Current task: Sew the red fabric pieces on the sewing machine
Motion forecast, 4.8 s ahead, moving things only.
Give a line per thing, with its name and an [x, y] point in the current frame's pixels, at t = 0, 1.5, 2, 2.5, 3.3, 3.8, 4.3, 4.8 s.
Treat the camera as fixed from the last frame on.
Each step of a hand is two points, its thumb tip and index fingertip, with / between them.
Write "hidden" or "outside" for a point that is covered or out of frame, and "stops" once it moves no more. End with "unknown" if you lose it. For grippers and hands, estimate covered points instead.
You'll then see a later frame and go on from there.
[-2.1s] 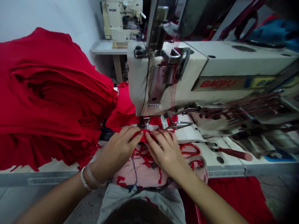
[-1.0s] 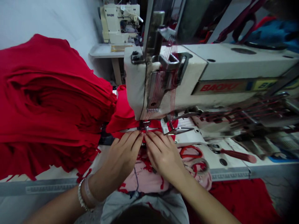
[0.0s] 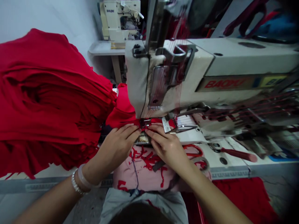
red fabric piece: [121, 114] [126, 108] [126, 108] hidden hidden hidden hidden hidden
red fabric piece: hidden hidden hidden [123, 112] [118, 122] [120, 116] stops
red fabric piece: hidden hidden hidden [186, 137] [183, 138] [181, 135] stops

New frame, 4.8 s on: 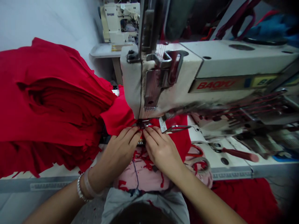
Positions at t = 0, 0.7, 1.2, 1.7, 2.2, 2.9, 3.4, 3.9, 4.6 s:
red fabric piece: [179, 136] [177, 136] [179, 133] [176, 131] [174, 128] [172, 128] [172, 127] [171, 124] [170, 124]
left hand: [133, 143]/[140, 133] [133, 140]/[139, 134] [109, 147]/[111, 152] [102, 157]/[107, 153] [142, 143]/[148, 138] [135, 146]/[142, 135] [135, 146]/[143, 135] [133, 143]/[141, 133] [131, 138]/[141, 132]
right hand: [147, 141]/[142, 132] [151, 142]/[145, 134] [192, 150]/[196, 150] unknown

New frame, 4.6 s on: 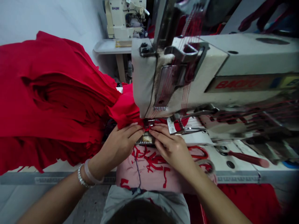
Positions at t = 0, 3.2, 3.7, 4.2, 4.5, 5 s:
red fabric piece: hidden [122, 125] [125, 130] [127, 126] [127, 116] [126, 116]
left hand: [136, 137]/[146, 132] [108, 148]/[114, 138] [107, 164]/[121, 161] [118, 129]/[123, 121] [136, 144]/[144, 135] [138, 146]/[146, 134]
right hand: [156, 139]/[148, 132] [204, 169]/[195, 157] [185, 170]/[191, 175] [172, 152]/[166, 150] [159, 147]/[155, 138] [154, 147]/[148, 137]

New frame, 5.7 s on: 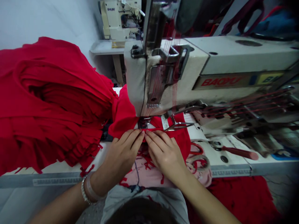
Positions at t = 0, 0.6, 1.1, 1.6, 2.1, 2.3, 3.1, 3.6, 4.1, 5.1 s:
red fabric piece: [180, 134] [181, 135] [180, 135] [179, 137] [178, 136] [178, 136] [169, 127] [161, 123] stops
left hand: [134, 143]/[142, 133] [135, 140]/[142, 131] [133, 137]/[142, 130] [136, 138]/[143, 130] [123, 154]/[119, 152] [109, 158]/[106, 153] [142, 138]/[149, 134] [134, 141]/[142, 131] [138, 142]/[143, 132] [135, 141]/[142, 131]
right hand: [150, 144]/[145, 134] [149, 137]/[144, 130] [150, 135]/[145, 131] [148, 138]/[142, 130] [187, 154]/[185, 155] [191, 162]/[192, 167] [151, 143]/[147, 138] [155, 140]/[151, 132] [149, 144]/[146, 134] [148, 139]/[144, 130]

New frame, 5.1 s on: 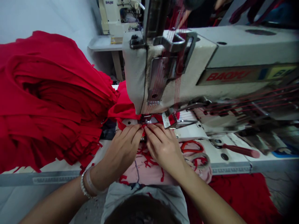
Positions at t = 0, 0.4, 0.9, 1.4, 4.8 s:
left hand: [135, 139]/[142, 129] [135, 139]/[142, 129] [134, 135]/[141, 128] [135, 136]/[143, 128] [110, 140]/[113, 123]
right hand: [148, 137]/[144, 128] [148, 134]/[143, 128] [151, 133]/[145, 129] [154, 132]/[146, 127] [185, 160]/[184, 149]

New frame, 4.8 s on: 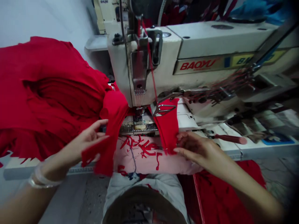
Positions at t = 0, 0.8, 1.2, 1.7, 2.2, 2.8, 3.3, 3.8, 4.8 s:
red fabric piece: [112, 118] [120, 122] [121, 111] [116, 105] [118, 107] [117, 107] [117, 107] [117, 104] [117, 103]
red fabric piece: [167, 124] [175, 121] [171, 123] [165, 112] [168, 121] [169, 122] [171, 120] [168, 119] [155, 114]
left hand: [107, 131]/[110, 116] [109, 145]/[114, 145] [119, 136]/[125, 132] [129, 122]/[136, 119] [131, 134]/[137, 124] [131, 132]/[137, 123] [131, 130]/[138, 123] [129, 127]/[129, 120] [131, 129]/[137, 123]
right hand: [176, 147]/[176, 138] [189, 125]/[185, 122] [180, 114]/[181, 115] [166, 132]/[162, 131] [145, 133]/[141, 124] [145, 132]/[140, 124] [142, 126]/[138, 122] [151, 131]/[146, 126] [151, 133]/[144, 125]

